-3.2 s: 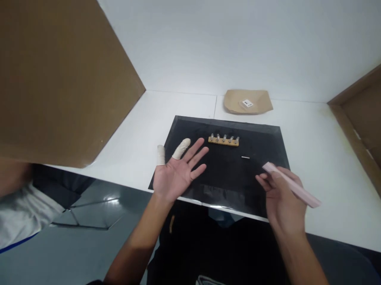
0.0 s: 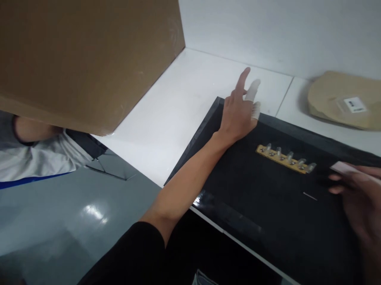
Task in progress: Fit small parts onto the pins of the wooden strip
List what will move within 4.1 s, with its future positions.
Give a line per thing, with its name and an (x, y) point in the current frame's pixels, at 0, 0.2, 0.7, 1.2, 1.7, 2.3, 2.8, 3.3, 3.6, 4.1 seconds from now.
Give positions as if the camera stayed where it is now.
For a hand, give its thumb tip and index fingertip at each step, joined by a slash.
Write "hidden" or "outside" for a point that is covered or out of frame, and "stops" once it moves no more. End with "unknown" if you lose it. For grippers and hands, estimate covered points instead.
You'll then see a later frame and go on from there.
pink pen-shaped tool: (360, 175) outside outside outside outside outside outside outside (380, 191) outside
small metal peg with clear tip: (289, 157) (289, 157) (289, 157) (289, 157) (289, 157) hidden hidden (290, 160) (271, 183) (258, 186)
left hand: (259, 102)/(261, 80) (261, 100)/(262, 80) (287, 161)/(290, 142) (272, 159)/(269, 147) (276, 166)/(285, 137) (280, 161)/(277, 154) (281, 158)/(277, 156) (286, 162)/(282, 161) (271, 181)/(268, 183) (255, 186)/(257, 178)
right hand: (342, 175)/(356, 169) (350, 175)/(361, 170) (358, 180)/(361, 171) (354, 178)/(351, 170) (348, 176)/(346, 169) (351, 176)/(345, 169) (351, 177)/(346, 169) (348, 177)/(344, 170) (346, 177)/(344, 170) (346, 177)/(348, 170)

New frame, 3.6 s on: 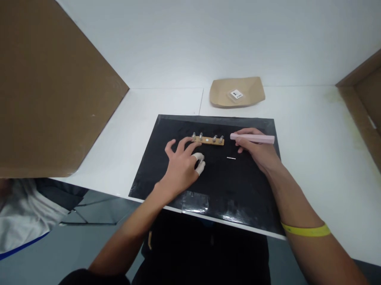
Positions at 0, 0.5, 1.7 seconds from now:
left hand: (202, 159)/(202, 162) (199, 169)/(199, 162) (201, 170)/(199, 160)

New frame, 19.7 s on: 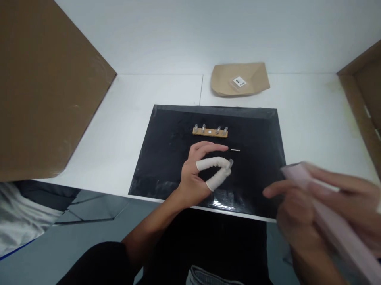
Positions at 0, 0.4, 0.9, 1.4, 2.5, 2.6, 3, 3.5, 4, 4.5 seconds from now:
pink pen-shaped tool: hidden (287, 207) (274, 207) (266, 207) (258, 207) (257, 206) (264, 208) (260, 208) (257, 208) (255, 208)
small metal peg with clear tip: (230, 163) (214, 128) (215, 128) (213, 128) stops
left hand: (227, 165)/(228, 166) (210, 133)/(212, 131) (210, 132)/(212, 130) (209, 132)/(210, 130) (209, 136)/(214, 126) (209, 134)/(214, 126) (209, 132)/(210, 130) (215, 133)/(221, 128) (214, 133)/(217, 132) (212, 133)/(216, 137)

